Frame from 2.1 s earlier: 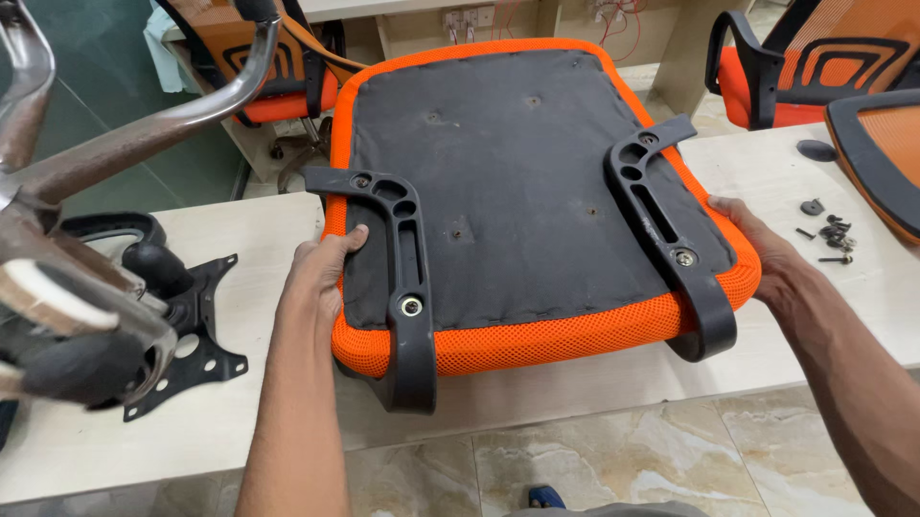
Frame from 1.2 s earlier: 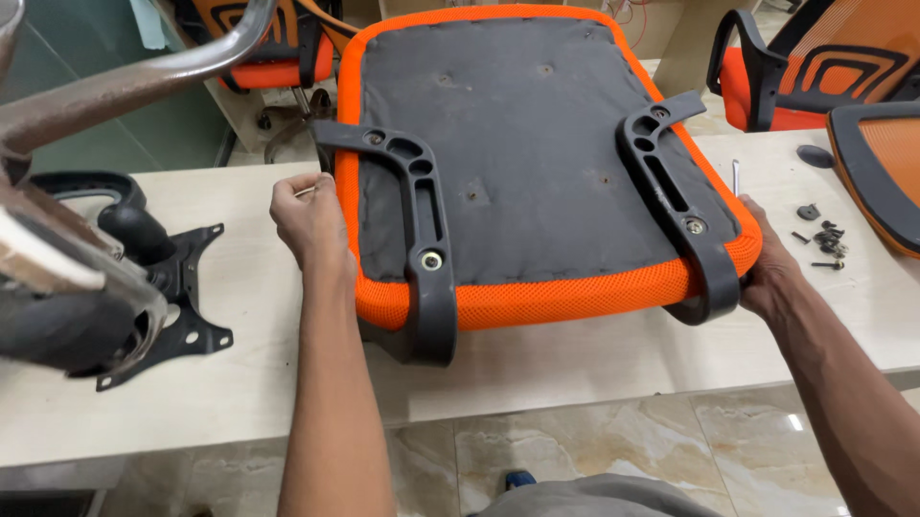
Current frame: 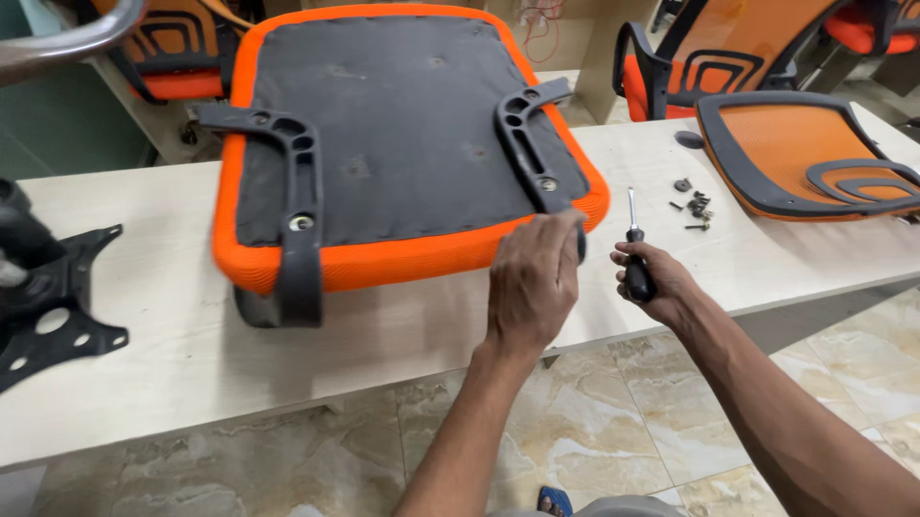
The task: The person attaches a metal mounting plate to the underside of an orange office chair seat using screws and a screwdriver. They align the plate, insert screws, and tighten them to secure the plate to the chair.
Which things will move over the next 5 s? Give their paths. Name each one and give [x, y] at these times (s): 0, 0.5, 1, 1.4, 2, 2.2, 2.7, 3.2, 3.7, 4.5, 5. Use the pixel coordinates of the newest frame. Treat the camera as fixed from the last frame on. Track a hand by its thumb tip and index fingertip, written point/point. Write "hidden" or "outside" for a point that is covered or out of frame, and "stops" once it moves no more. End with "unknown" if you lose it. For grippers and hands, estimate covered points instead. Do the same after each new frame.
orange chair seat with armrests: [395, 136] [388, 164] stops
black-handled screwdriver: [637, 256] [704, 267] [749, 245] [771, 247] [771, 247] [771, 247] [771, 247] [771, 247] [771, 247] hidden hidden
pile of screws and washers: [694, 204] [694, 204] [694, 204] [694, 204] [698, 210] [713, 202] [699, 205] [683, 202] [699, 204] hidden hidden
left hand: [570, 233]/[577, 217] [695, 269]/[684, 241] [707, 251]/[683, 221] [672, 221]/[670, 208] [688, 219]/[681, 206] [690, 221]/[680, 204] [682, 239]/[672, 204] [681, 244]/[663, 211] [637, 258]/[634, 281] [358, 460]/[366, 452] outside
right hand: [620, 245]/[623, 249] [717, 272]/[716, 258] [762, 245]/[776, 219] [683, 211]/[711, 169] [699, 214]/[695, 199] [712, 205]/[725, 176] [691, 235]/[692, 192] [674, 215]/[664, 206] [638, 227]/[627, 226] [406, 411]/[388, 408] outside

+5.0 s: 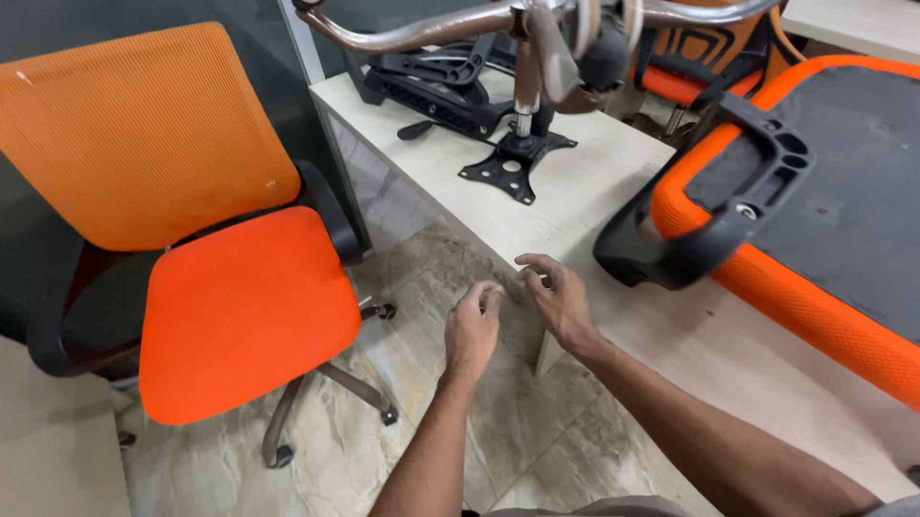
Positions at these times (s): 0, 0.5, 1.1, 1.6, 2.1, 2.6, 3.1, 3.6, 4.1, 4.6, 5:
wheeled chair base with metal mounting plate: [528, 93] [528, 93] [528, 93] [569, 63] [578, 97] [581, 80] [563, 57] outside outside outside outside
left hand: [499, 289]/[494, 284] [488, 185]/[471, 162] [518, 145]/[498, 134] [514, 128]/[509, 139] [528, 154]/[522, 152] [532, 141]/[523, 162] [502, 110]/[495, 144] [537, 46]/[533, 90] [803, 60]/[778, 117] outside outside
right hand: [526, 273]/[519, 262] [498, 128]/[500, 120] [569, 44]/[593, 33] [543, 32]/[552, 33] [550, 56]/[560, 52] [558, 34]/[568, 33] [549, 14]/[559, 14] outside outside outside outside

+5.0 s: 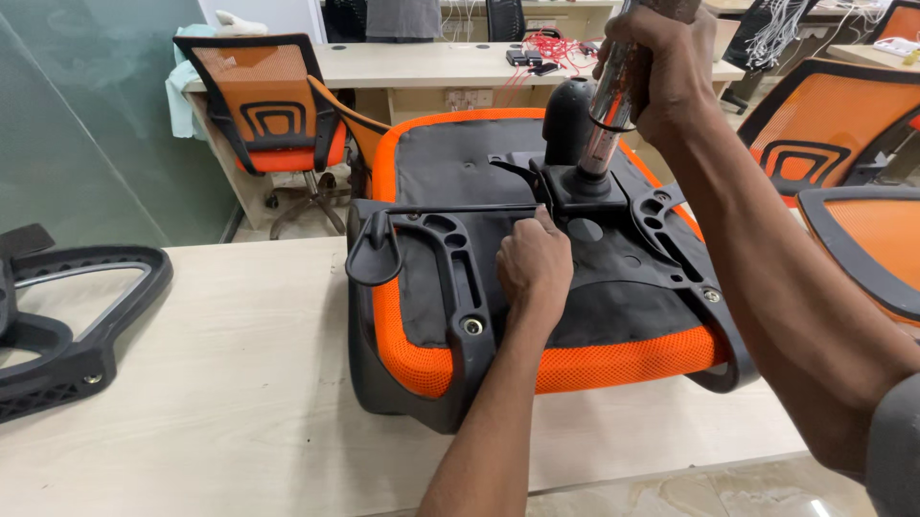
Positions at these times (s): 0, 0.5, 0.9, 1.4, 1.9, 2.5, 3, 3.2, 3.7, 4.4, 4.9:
wheeled chair base with metal mounting plate: [604, 129] [581, 131] [578, 145] [570, 153] [567, 158] [553, 152] [561, 153] [551, 166] [562, 176] [556, 188] [555, 185]
left hand: [545, 208]/[549, 246] [541, 209]/[545, 244] [550, 181]/[544, 193] [497, 231]/[497, 215] [484, 258]/[500, 235] [480, 260]/[502, 240] [490, 260]/[507, 241] [506, 254]/[511, 244] [519, 259]/[519, 248] [518, 260]/[513, 270] [517, 259]/[514, 269]
right hand: [620, 33]/[622, 31] [576, 46]/[579, 44] [581, 59]/[585, 56] [573, 96]/[581, 87] [550, 124]/[556, 141] [543, 116]/[554, 130] [553, 152]/[552, 153] [601, 188]/[601, 192] [616, 256]/[622, 249] [625, 261]/[628, 253] [627, 261]/[627, 250]

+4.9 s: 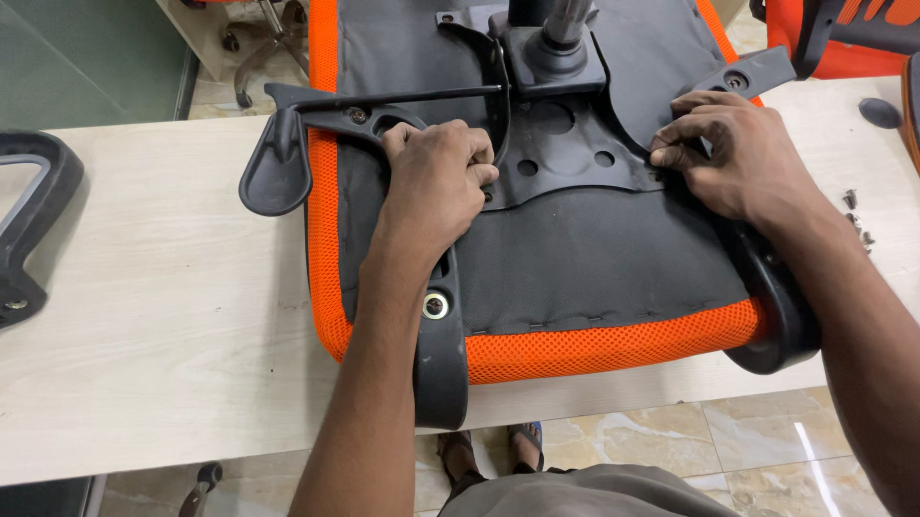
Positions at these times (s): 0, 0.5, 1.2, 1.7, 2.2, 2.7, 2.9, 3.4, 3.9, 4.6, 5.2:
wheeled chair base with metal mounting plate: [561, 43] [567, 30] [562, 37] [560, 42] [566, 58] [562, 53] [562, 53] [562, 43] [561, 47] [559, 42] [569, 13]
left hand: [494, 170]/[488, 185] [502, 156]/[493, 170] [514, 133]/[499, 145] [517, 135]/[502, 143] [526, 145]/[506, 147] [518, 143]/[504, 150] [516, 146]/[502, 152] [518, 159]/[494, 161] [503, 164]/[501, 159] [502, 160]/[501, 151] [504, 155]/[500, 148]
right hand: [655, 165]/[659, 146] [654, 159]/[662, 147] [636, 150]/[639, 133] [656, 151]/[643, 138] [669, 177]/[684, 132] [657, 170]/[671, 163] [658, 170]/[670, 164] [643, 156]/[650, 137] [625, 139]/[644, 142] [620, 135]/[641, 144] [627, 138]/[650, 140]

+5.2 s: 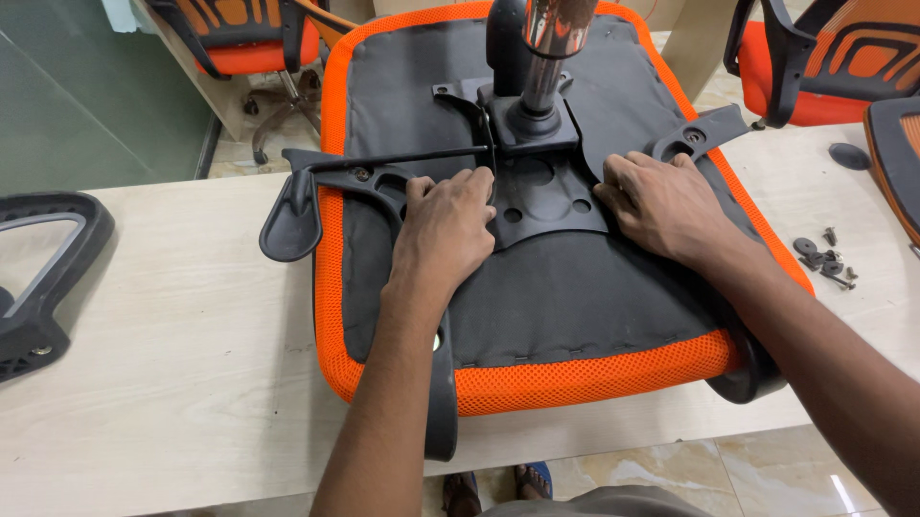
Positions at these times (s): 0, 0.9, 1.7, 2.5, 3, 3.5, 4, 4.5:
left hand: [489, 210]/[486, 204] [493, 206]/[482, 202] [485, 226]/[470, 221] [485, 230]/[472, 225] [483, 228]/[473, 228] stops
right hand: [599, 192]/[620, 192] [607, 201]/[617, 196] [623, 205]/[616, 185] [632, 215]/[638, 218] [631, 214]/[639, 222] [627, 216]/[634, 217] stops

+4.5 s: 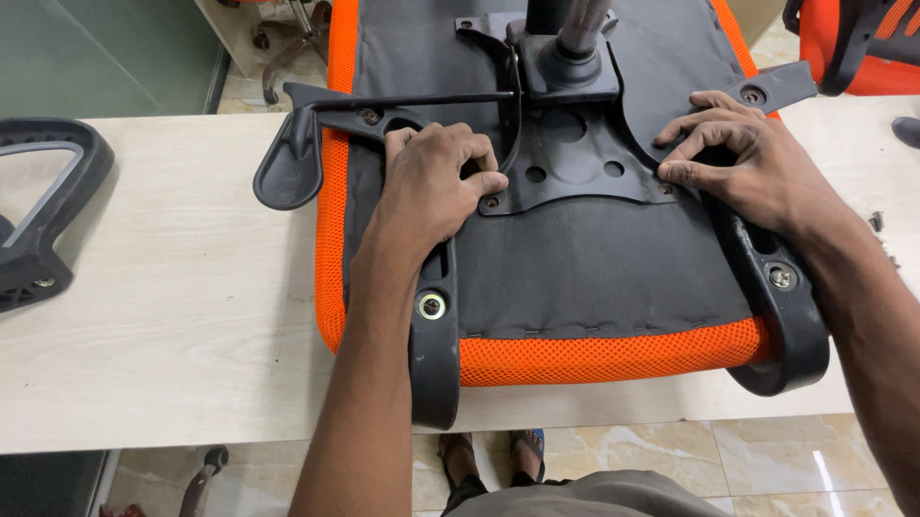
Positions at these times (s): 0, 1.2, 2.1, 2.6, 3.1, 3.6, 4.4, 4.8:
black screw with washer: hidden hidden hidden outside outside outside [815, 224] [722, 164]
left hand: [505, 184]/[488, 184] [811, 306]/[794, 293] outside outside outside outside [842, 231]/[790, 188] [683, 126]/[674, 116]
right hand: [666, 177]/[669, 175] [831, 278]/[821, 270] outside outside outside outside [812, 250]/[800, 198] [732, 179]/[720, 141]

